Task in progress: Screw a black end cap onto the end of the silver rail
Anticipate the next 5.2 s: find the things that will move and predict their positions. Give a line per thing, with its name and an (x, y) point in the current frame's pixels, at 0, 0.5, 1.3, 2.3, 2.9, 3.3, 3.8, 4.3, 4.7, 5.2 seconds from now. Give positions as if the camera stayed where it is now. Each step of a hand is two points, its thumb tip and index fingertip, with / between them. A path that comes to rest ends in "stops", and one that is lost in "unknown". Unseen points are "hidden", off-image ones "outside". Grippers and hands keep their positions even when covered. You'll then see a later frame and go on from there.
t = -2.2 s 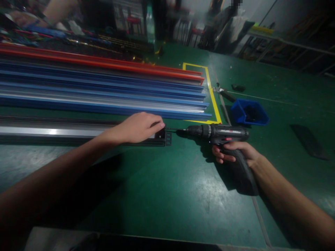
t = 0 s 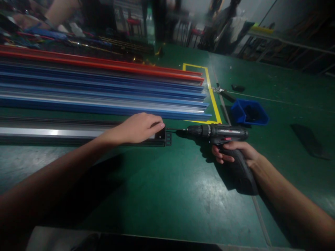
left hand: (165, 126)/(160, 130) (164, 126)/(160, 130) (162, 121)/(160, 128) (161, 122)/(160, 128) (162, 122)/(160, 128) (162, 122)/(159, 128) (162, 122)/(159, 129) (164, 126)/(160, 130) (163, 145)/(161, 130) (163, 144)/(160, 129)

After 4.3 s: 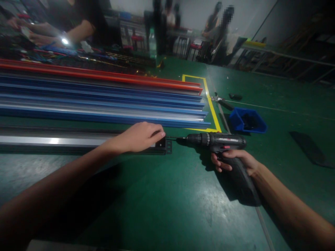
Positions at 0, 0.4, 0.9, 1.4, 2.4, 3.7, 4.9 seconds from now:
left hand: (165, 134)/(161, 138) (164, 153)/(161, 138) (163, 152)/(161, 137) (163, 152)/(161, 137) (164, 151)/(161, 137) (162, 153)/(159, 141) (162, 154)/(159, 142)

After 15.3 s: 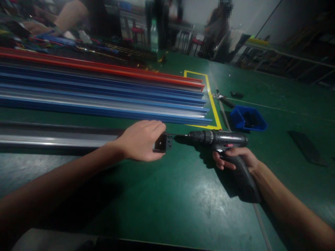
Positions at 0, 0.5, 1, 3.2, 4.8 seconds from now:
black cordless drill: (227, 146) (228, 147) (228, 147) (289, 198) (244, 166)
silver rail with black end cap: (82, 140) (79, 140) (76, 141) hidden (12, 130)
left hand: (164, 149)/(161, 137) (164, 149)/(161, 138) (164, 150)/(161, 138) (181, 161)/(192, 133) (103, 144)/(95, 138)
right hand: (228, 154)/(217, 158) (228, 154)/(220, 159) (227, 154)/(220, 159) (278, 211)/(274, 201) (253, 168)/(243, 160)

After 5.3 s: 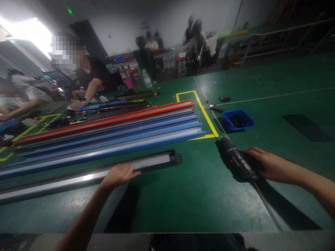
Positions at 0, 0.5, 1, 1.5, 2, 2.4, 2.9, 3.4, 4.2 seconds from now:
black cordless drill: (241, 162) (244, 160) (253, 162) stops
silver rail with black end cap: (94, 176) (100, 176) (114, 176) (117, 180) (120, 180) (122, 179) (120, 181) (116, 183) (110, 183)
left hand: (139, 171)/(130, 173) (150, 173)/(140, 174) (170, 172)/(161, 171) (179, 174)/(170, 173) (178, 176)/(170, 176) (113, 184)/(108, 188) (105, 184)/(103, 190) (102, 186)/(100, 195) (99, 171)/(99, 166)
right hand: (256, 166)/(241, 156) (253, 167)/(240, 150) (221, 171)/(215, 151) (213, 168)/(210, 163) (217, 167)/(212, 162) (216, 170)/(211, 161) (214, 167)/(213, 165) (215, 169)/(216, 168) (212, 161)/(212, 145)

